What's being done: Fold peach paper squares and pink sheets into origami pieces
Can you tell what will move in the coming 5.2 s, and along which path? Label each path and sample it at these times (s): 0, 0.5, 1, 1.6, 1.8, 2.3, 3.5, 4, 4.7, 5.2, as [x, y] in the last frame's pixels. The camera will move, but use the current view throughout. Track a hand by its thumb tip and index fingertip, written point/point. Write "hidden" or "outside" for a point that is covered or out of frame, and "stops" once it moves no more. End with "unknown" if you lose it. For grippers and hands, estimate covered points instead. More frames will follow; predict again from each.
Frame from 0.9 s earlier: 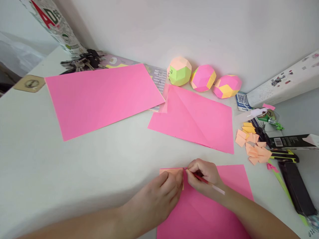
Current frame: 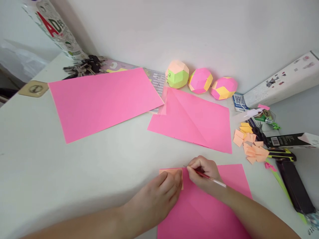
small peach paper rectangle: [172, 177] [177, 178] [179, 180] [180, 180] [181, 185] [181, 185] [194, 185] [196, 175] [193, 173] [192, 172]
creased pink paper sheet: [204, 210] [204, 210] [204, 210] [204, 210] [204, 210] [204, 210] [205, 206] [204, 201] stops
thin red pen refill: [205, 176] [208, 169] [207, 169] [206, 170] [205, 171] [207, 172] [208, 201] [210, 193] stops
left hand: [172, 197]/[182, 181] [171, 189]/[178, 182] [168, 190]/[174, 189] [167, 188]/[185, 181] [173, 192]/[187, 185] [173, 191]/[181, 189] [192, 199]/[195, 192] [188, 194]/[193, 186] [188, 195]/[194, 180] [188, 197]/[194, 182]
right hand: [189, 167]/[194, 173] [195, 159]/[197, 163] [196, 163]/[197, 165] [195, 164]/[196, 167] [194, 165]/[196, 168] [195, 166]/[197, 169] [204, 194]/[195, 192] [208, 189]/[198, 181] [209, 184]/[195, 178] [208, 185]/[195, 179]

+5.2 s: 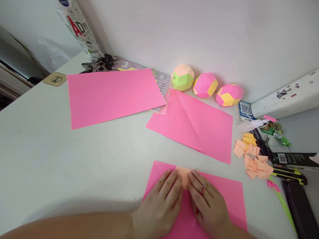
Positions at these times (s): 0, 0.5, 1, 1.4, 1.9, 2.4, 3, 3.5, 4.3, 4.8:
thin red pen refill: [199, 200] [199, 201] [199, 202] [198, 201] [199, 204] [202, 203] [230, 186] [219, 186] stops
left hand: [176, 202]/[185, 187] [175, 201]/[184, 187] [175, 201]/[183, 187] [175, 200]/[183, 187] [175, 201]/[183, 188] [176, 199]/[185, 191] [185, 209]/[197, 190] stops
right hand: [199, 194]/[186, 184] [201, 195]/[186, 185] [200, 195]/[186, 185] [199, 196]/[186, 185] [197, 201]/[187, 190] [200, 197]/[189, 190] [221, 171]/[206, 172] [203, 173]/[208, 184] stops

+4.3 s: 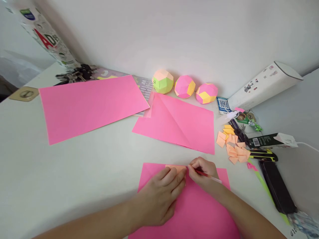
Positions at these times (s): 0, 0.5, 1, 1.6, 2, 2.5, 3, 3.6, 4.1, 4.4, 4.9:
small peach paper rectangle: [176, 173] [176, 173] [176, 173] [178, 177] [180, 176] [170, 173] [127, 162] [150, 213] [152, 218] [152, 219] [150, 221]
thin red pen refill: [204, 175] [204, 175] [205, 173] [223, 160] [225, 166] [216, 172] [214, 171] [214, 173] [215, 172] [216, 172] [218, 176]
left hand: [178, 202]/[187, 179] [177, 203]/[187, 179] [177, 203]/[187, 180] [163, 189]/[178, 182] [164, 182]/[181, 180] [157, 172]/[169, 164] [117, 174]/[123, 153] [116, 209]/[149, 205] [126, 216]/[155, 212] [130, 216]/[154, 217] [130, 216]/[146, 225]
right hand: [190, 166]/[195, 173] [190, 166]/[195, 173] [191, 165]/[197, 172] [214, 149]/[213, 152] [222, 153]/[210, 150] [215, 167]/[209, 171] [215, 166]/[208, 169] [212, 164]/[207, 162] [214, 166]/[205, 166] [214, 165]/[206, 161] [215, 169]/[208, 163]

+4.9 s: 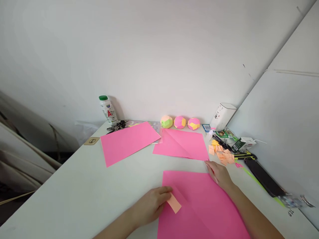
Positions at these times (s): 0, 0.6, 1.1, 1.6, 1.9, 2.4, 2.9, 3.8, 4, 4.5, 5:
small peach paper rectangle: [173, 202] [173, 203] [168, 187] [173, 196] [173, 196] [173, 190] [167, 196] stops
creased pink paper sheet: [197, 204] [196, 201] [191, 179] [190, 173] stops
thin red pen refill: [212, 171] [206, 170] [200, 151] [192, 170] [186, 188] [188, 183] [182, 189] [178, 193] [178, 193] [179, 196] [179, 196]
left hand: [160, 200]/[171, 206] [160, 203]/[173, 205] [162, 188]/[168, 187] [165, 199]/[171, 200] [168, 195]/[172, 200] [168, 193]/[171, 199] [160, 191]/[160, 194] [156, 199]/[158, 196] [156, 199]/[158, 196] [156, 198]/[159, 191] [155, 196]/[158, 192]
right hand: [208, 165]/[204, 165] [206, 169]/[202, 172] [199, 152]/[195, 151] [183, 173]/[179, 169] [176, 186]/[175, 186] [175, 182]/[179, 181] [172, 186]/[174, 191] [172, 187]/[168, 193] stops

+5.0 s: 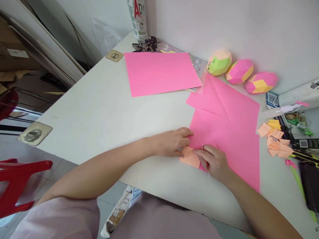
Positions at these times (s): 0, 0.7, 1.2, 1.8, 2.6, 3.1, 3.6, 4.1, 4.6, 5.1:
left hand: [181, 151]/[185, 150] [182, 151]/[183, 151] [181, 151]/[184, 151] [182, 152]/[186, 150] [182, 151]/[185, 151] [182, 151]/[184, 151] [182, 151]/[184, 151] [182, 151]/[180, 154] [184, 153]/[180, 156] [184, 154]/[179, 163]

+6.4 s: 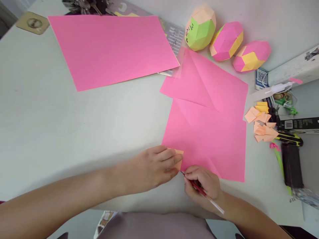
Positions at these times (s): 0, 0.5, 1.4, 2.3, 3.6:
thin red pen refill: [202, 192] [201, 191] [201, 191] [201, 191] [214, 169]
left hand: [169, 172]/[176, 170] [169, 173]/[176, 169] [169, 172]/[176, 170] [165, 162]/[175, 170] [167, 157]/[166, 151]
right hand: [189, 178]/[187, 182] [188, 175]/[187, 181] [188, 176]/[187, 183] [189, 177]/[188, 184] [198, 165]/[197, 167]

